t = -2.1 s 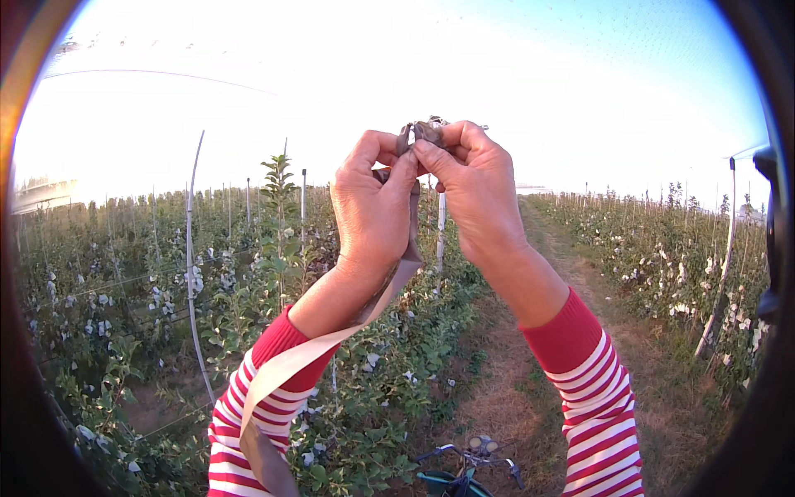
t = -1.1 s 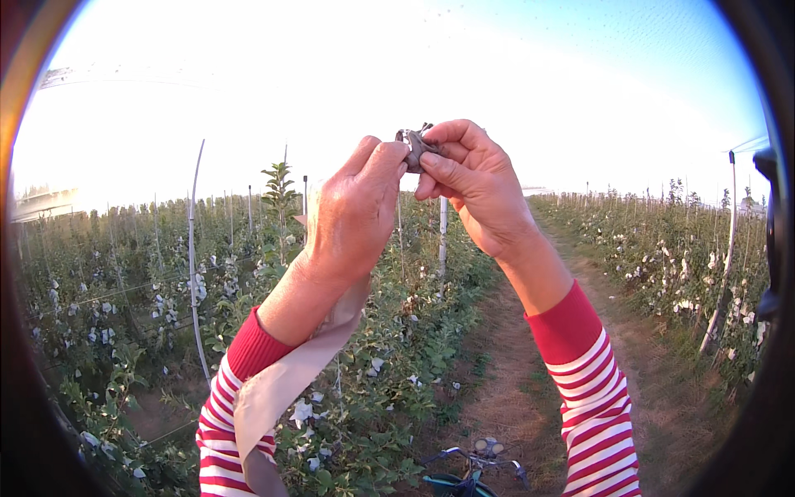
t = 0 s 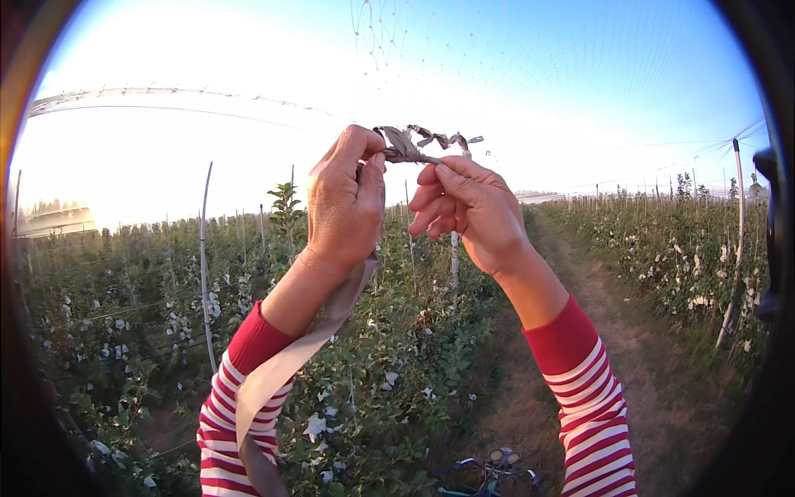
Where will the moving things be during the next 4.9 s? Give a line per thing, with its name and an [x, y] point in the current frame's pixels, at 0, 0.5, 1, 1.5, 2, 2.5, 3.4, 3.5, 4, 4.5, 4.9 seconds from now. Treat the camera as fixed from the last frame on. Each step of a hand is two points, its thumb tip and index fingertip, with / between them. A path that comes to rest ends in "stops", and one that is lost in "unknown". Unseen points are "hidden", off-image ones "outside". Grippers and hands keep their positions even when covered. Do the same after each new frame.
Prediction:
long beige fabric strip: [292, 358] [260, 382] [223, 379] [191, 368] [311, 429] [364, 488] outside outside outside outside outside
short gray-beige fabric strip: [400, 147] [387, 141] [384, 159] [355, 146] hidden hidden hidden hidden hidden hidden hidden
left hand: [374, 158]/[381, 155] [334, 176]/[336, 167] [336, 164]/[337, 164] [301, 159]/[301, 156] [310, 297]/[335, 289] [367, 423]/[362, 408] outside outside [409, 474]/[415, 469] [415, 496]/outside outside
right hand: [443, 163]/[423, 180] [462, 127]/[443, 132] [413, 173]/[418, 185] [395, 162]/[402, 156] [381, 367]/[372, 373] [395, 418]/[384, 426] [485, 424]/[477, 431] [523, 413]/[517, 420] [421, 458]/[416, 463] [430, 495]/[423, 495] outside

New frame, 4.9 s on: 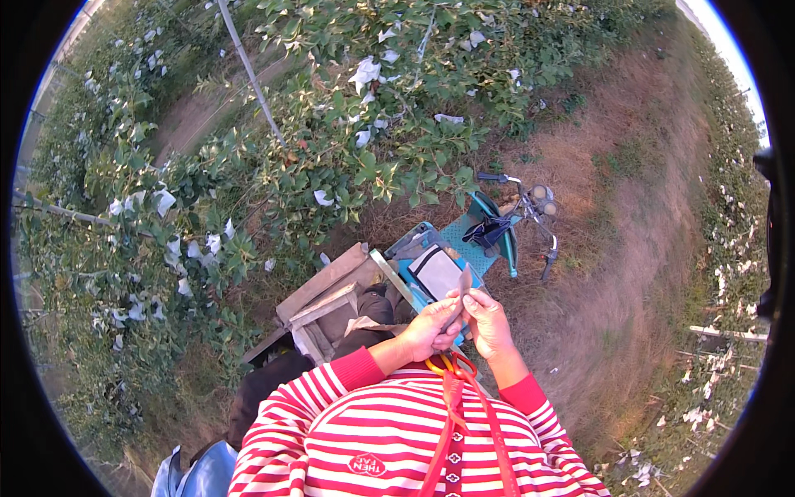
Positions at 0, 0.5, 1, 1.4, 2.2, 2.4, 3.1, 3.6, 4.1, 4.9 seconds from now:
long beige fabric strip: [441, 323] [402, 332] [204, 322] [246, 363] [293, 329] [298, 319] [300, 312] [298, 332] [294, 355] [303, 332]
left hand: [456, 301]/[460, 314] [459, 321]/[463, 337] [152, 258]/[151, 274] [231, 333]/[230, 343] [300, 334]/[295, 342] [299, 327]/[295, 334] [302, 319]/[300, 327] [296, 338]/[292, 347] [301, 374]/[302, 375] [307, 346]/[305, 353]
right hand: [465, 299]/[454, 295] [474, 314]/[458, 315] [486, 347]/[483, 348] [485, 376]/[481, 378] [456, 372]/[453, 373] [456, 372]/[452, 373] [455, 364]/[452, 365] [451, 341]/[447, 342] [455, 345]/[452, 347] [445, 310]/[443, 311]

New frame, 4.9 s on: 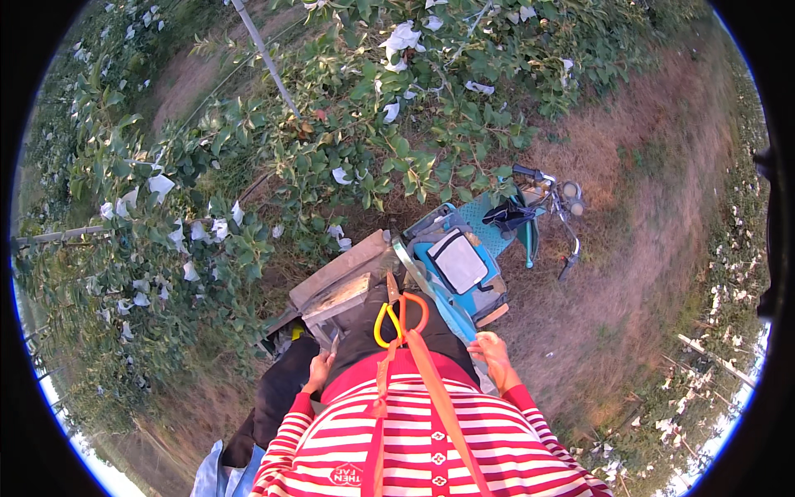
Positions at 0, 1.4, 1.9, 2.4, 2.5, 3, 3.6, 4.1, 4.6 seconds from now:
long beige fabric strip: [328, 338] [536, 230] hidden hidden hidden hidden hidden hidden hidden
left hand: [333, 354]/[330, 358] [512, 257]/[509, 285] unknown
right hand: [479, 336]/[476, 335] [548, 246]/[520, 246] unknown

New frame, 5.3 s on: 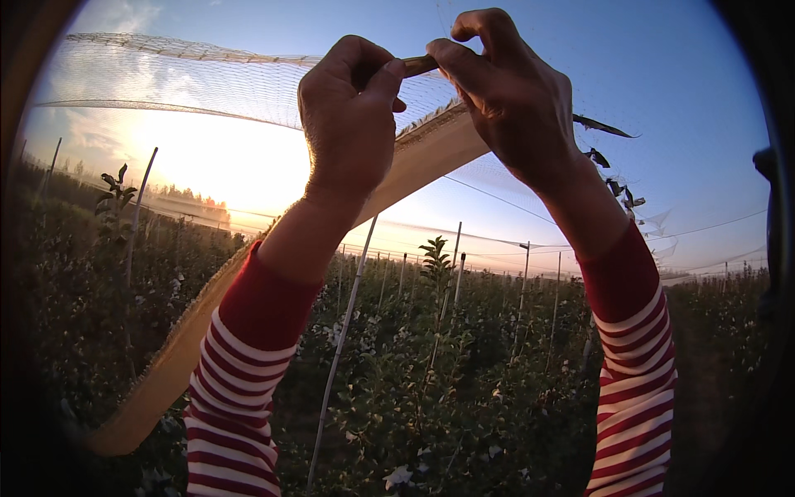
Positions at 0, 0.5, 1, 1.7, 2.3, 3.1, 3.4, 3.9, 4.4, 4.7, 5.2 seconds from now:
long beige fabric strip: [379, 196] [259, 109] [240, 140] [234, 89] [215, 109] [190, 208] [206, 204] [176, 252] [213, 226] [213, 221] [206, 214]
left hand: [400, 62]/[399, 68] [397, 49]/[404, 20] [402, 30]/[397, 29] [404, 65]/[404, 67] [405, 79]/[405, 72] [423, 81]/[417, 80] [425, 65]/[419, 62] [405, 97]/[400, 95] [409, 88]/[418, 90] [427, 95]/[446, 83] [444, 137]/[459, 129]
right hand: [456, 59]/[445, 49] [469, 31]/[470, 41] [472, 18]/[471, 21] [437, 69]/[431, 63] [437, 71]/[425, 72] [448, 74]/[438, 71] [449, 74]/[441, 73] [447, 71]/[440, 70] [440, 101]/[427, 96] [461, 102]/[441, 110] [477, 113]/[455, 111]

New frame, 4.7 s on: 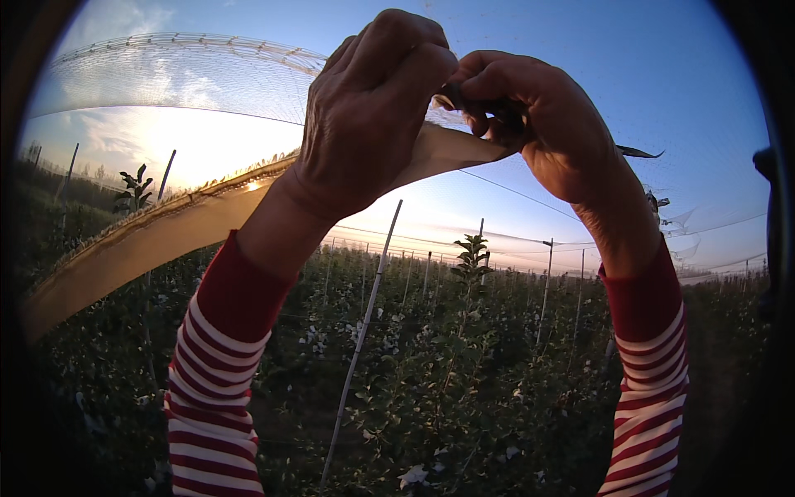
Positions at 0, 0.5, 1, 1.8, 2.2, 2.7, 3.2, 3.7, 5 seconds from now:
long beige fabric strip: [211, 217] [199, 210] [291, 260] [308, 255] [284, 256] [252, 225] [279, 266] [263, 277] [284, 277]
left hand: [434, 80]/[452, 65] [455, 125]/[470, 114] [470, 160]/[481, 147] [466, 172]/[473, 174] [469, 145]/[480, 118] [477, 156]/[480, 118] [495, 108]/[486, 101] [503, 184]/[519, 155] [466, 179]/[476, 156]
right hand: [470, 85]/[449, 95] [489, 97]/[465, 96] [530, 172]/[556, 140] [496, 157]/[477, 149] [482, 156]/[461, 146] [469, 161]/[458, 142] [463, 208]/[465, 206] [506, 216]/[512, 207] [499, 189]/[488, 135]

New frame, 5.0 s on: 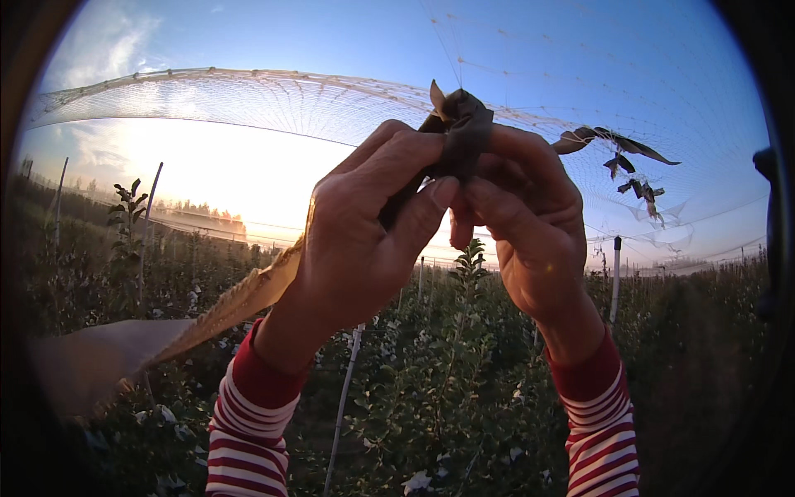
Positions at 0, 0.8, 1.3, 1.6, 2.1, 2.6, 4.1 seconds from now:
long beige fabric strip: [255, 292] [255, 301] [188, 275] [104, 206] [155, 257] [185, 295] [216, 347]
left hand: [443, 180]/[453, 155] [439, 167]/[453, 167] [420, 200]/[413, 154] [300, 159]/[301, 146] [322, 166]/[316, 150] [365, 196]/[351, 181] [417, 131]/[437, 140]
right hand: [478, 189]/[464, 131] [474, 174]/[462, 152] [639, 104]/[635, 155] [659, 139]/[634, 175] [605, 91]/[556, 97] [528, 132]/[482, 96] [462, 127]/[443, 96]

